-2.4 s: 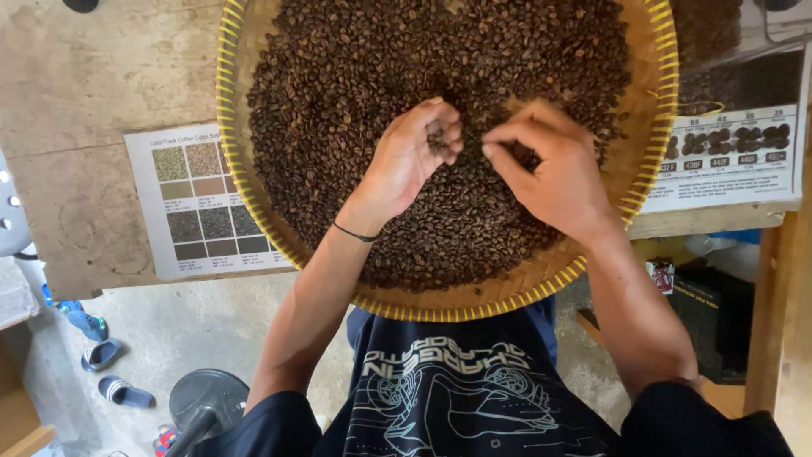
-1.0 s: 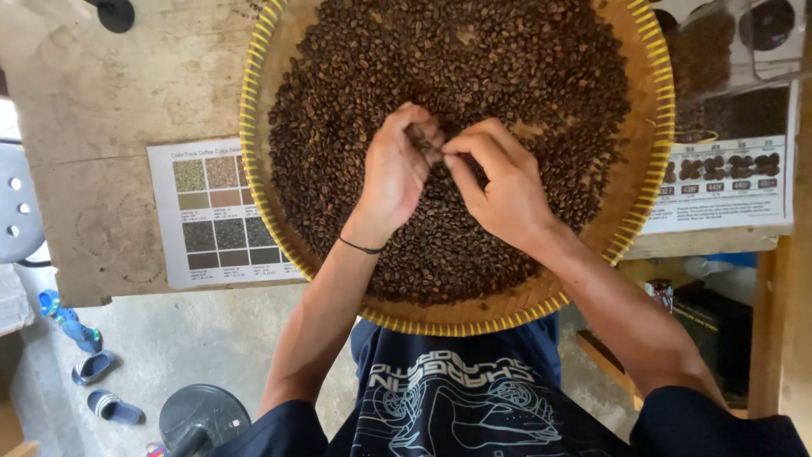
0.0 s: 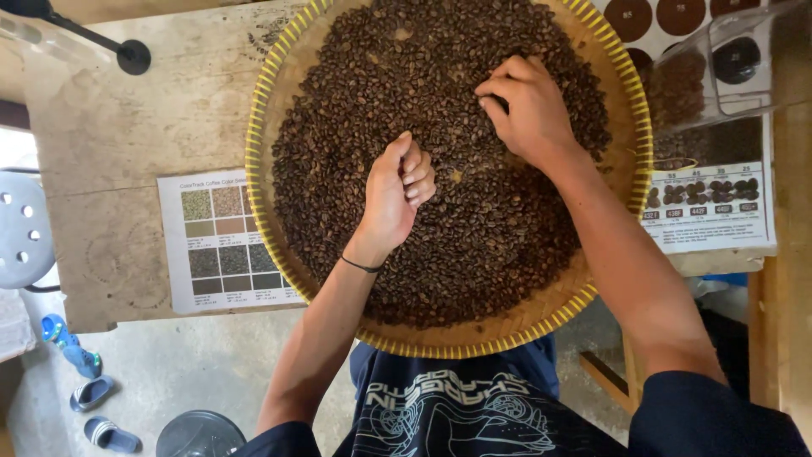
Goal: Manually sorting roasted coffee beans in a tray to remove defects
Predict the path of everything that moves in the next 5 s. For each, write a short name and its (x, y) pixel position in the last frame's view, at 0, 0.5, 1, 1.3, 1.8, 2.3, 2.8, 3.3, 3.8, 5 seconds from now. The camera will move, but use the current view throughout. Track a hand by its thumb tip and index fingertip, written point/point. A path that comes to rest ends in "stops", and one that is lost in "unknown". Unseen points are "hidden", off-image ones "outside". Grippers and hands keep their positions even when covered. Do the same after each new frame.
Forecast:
small handful of coffee beans: hidden hidden (455, 122) (447, 124) (433, 126) (433, 131) (434, 135) (448, 135) hidden hidden
left hand: (409, 135)/(406, 171) (407, 111)/(410, 139) (451, 93)/(471, 99) (423, 91)/(423, 114) (429, 92)/(440, 111) (446, 100)/(442, 124) (437, 101)/(439, 124) (438, 105)/(462, 111) (381, 79)/(394, 107) (399, 86)/(399, 97)
right hand: (480, 100)/(479, 88) (494, 96)/(493, 94) (483, 95)/(480, 96) (498, 69)/(500, 64) (503, 59)/(505, 62) (505, 97)/(504, 90) (499, 105)/(498, 90) (473, 109)/(458, 91) (432, 152)/(406, 124) (421, 187)/(396, 154)

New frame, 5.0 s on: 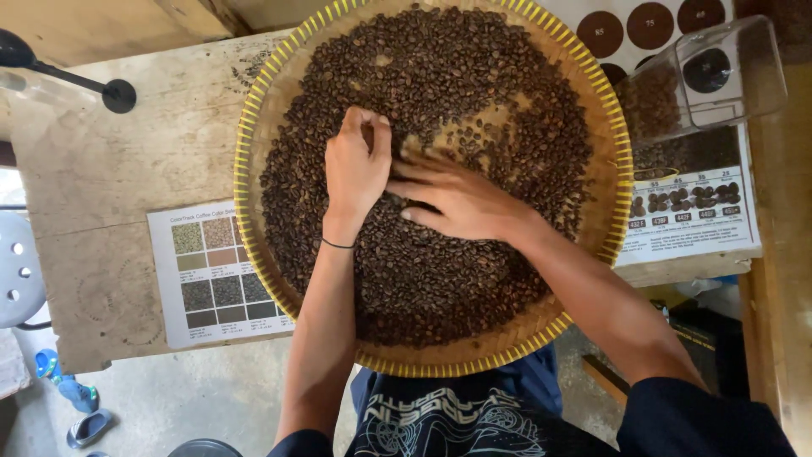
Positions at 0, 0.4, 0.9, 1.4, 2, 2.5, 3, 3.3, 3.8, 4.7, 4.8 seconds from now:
left hand: (380, 119)/(380, 129) (393, 116)/(393, 126) (388, 119)/(409, 125) (394, 123)/(397, 155) (404, 120)/(426, 128) (411, 117)/(411, 146) (399, 112)/(423, 117) (397, 117)/(401, 137) (386, 120)/(400, 114) (372, 110)/(385, 139) (367, 109)/(379, 134)
right hand: (407, 215)/(381, 185) (463, 80)/(464, 66) (424, 146)/(422, 145) (503, 67)/(504, 58) (490, 83)/(487, 84) (493, 102)/(488, 97) (460, 119)/(469, 117) (450, 114)/(442, 104) (441, 115)/(442, 112) (443, 115)/(445, 103) (444, 117)/(444, 103)

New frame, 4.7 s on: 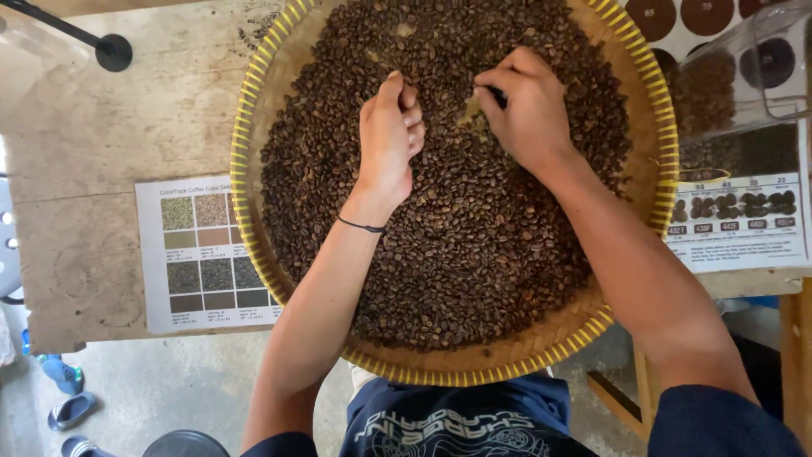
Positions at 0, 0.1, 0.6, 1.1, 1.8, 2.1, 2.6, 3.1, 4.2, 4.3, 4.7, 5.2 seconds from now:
small handful of coffee beans: (417, 118) (417, 118) (418, 120) (421, 117) (426, 114) (427, 112) (450, 110) (519, 164) hidden hidden hidden hidden
left hand: (397, 74)/(409, 108) (391, 73)/(402, 103) (409, 89)/(423, 98) (425, 98)/(419, 84) (413, 63)/(428, 82) (427, 87)/(439, 86) (412, 80)/(461, 70) (533, 144)/(549, 93) (525, 183)/(526, 131) (508, 175)/(513, 120) (432, 120)/(401, 67) (425, 119)/(400, 71)
right hand: (474, 91)/(477, 78) (475, 94)/(476, 78) (450, 106)/(437, 89) (476, 97)/(480, 89) (535, 39)/(539, 14) (532, 43)/(534, 38) (487, 107)/(471, 104) (534, 126)/(522, 145) (612, 155)/(606, 114) (588, 152)/(611, 100) (449, 171)/(486, 101) (415, 251)/(388, 205)

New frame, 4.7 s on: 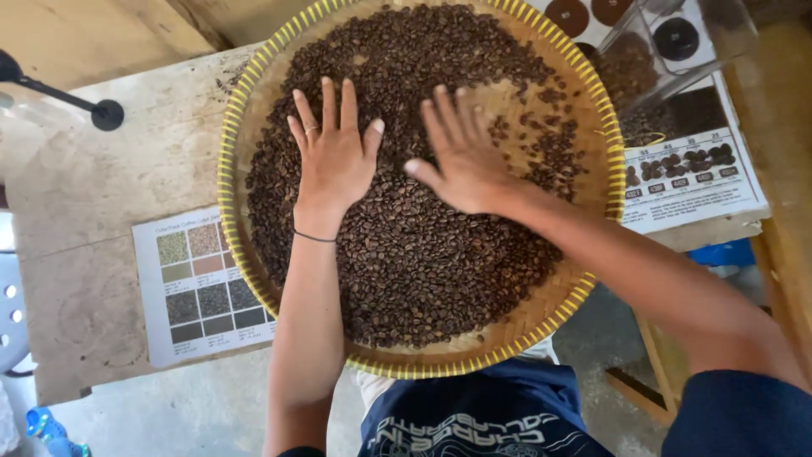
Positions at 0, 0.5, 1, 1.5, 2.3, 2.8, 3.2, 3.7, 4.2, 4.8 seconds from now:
left hand: (380, 118)/(347, 81) (375, 121)/(349, 86) (402, 133)/(387, 89) (381, 108)/(359, 73) (374, 128)/(388, 106) (448, 164)/(443, 103) (450, 166)/(435, 106) (443, 171)/(445, 161) (437, 130)/(438, 126) (426, 124)/(425, 131)
right hand: (403, 161)/(426, 98) (385, 239)/(354, 200) (464, 85)/(465, 37) (387, 140)/(377, 109) (464, 100)/(439, 103) (469, 103)/(446, 99) (484, 113)/(472, 124) (470, 127)/(465, 123) (465, 135)/(464, 123) (470, 121)/(472, 118)

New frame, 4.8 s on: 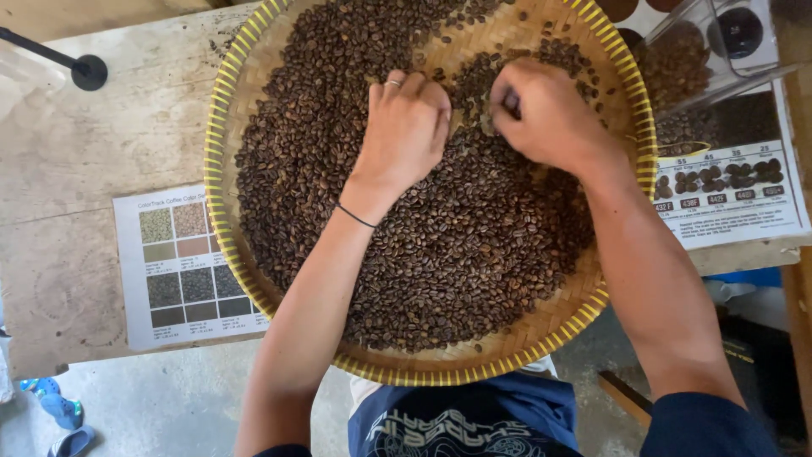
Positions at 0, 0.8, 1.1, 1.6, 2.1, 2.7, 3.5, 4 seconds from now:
left hand: (444, 114)/(441, 121) (401, 93)/(411, 85) (417, 73)/(450, 78) (378, 65)/(379, 104) (407, 86)/(430, 101) (374, 68)/(386, 100) (382, 114)/(394, 119) (350, 70)/(351, 129)
right hand: (494, 115)/(496, 111) (459, 114)/(460, 105) (446, 102)/(439, 101) (502, 175)/(490, 176) (477, 139)/(473, 136) (440, 153)/(438, 146) (408, 170)/(405, 165) (391, 173)/(385, 167)

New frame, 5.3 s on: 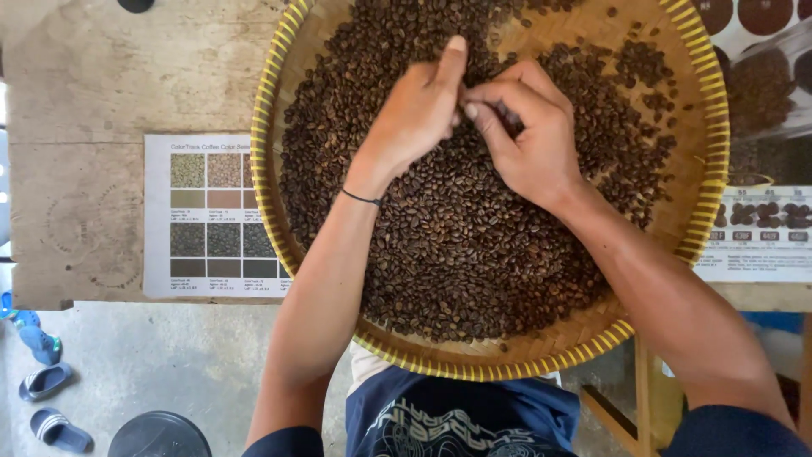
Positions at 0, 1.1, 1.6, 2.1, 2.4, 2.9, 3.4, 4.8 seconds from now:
left hand: (463, 47)/(464, 109) (453, 113)/(459, 107) (453, 86)/(458, 94) (412, 40)/(431, 35) (407, 33)/(425, 31) (412, 59)/(431, 66) (419, 77)/(422, 82) (430, 117)/(439, 117)
right hand: (473, 104)/(471, 95) (471, 118)/(467, 101) (500, 84)/(496, 81) (525, 53)/(500, 65) (456, 64)/(456, 59) (521, 56)/(520, 58) (521, 65)/(500, 78) (470, 104)/(459, 104)

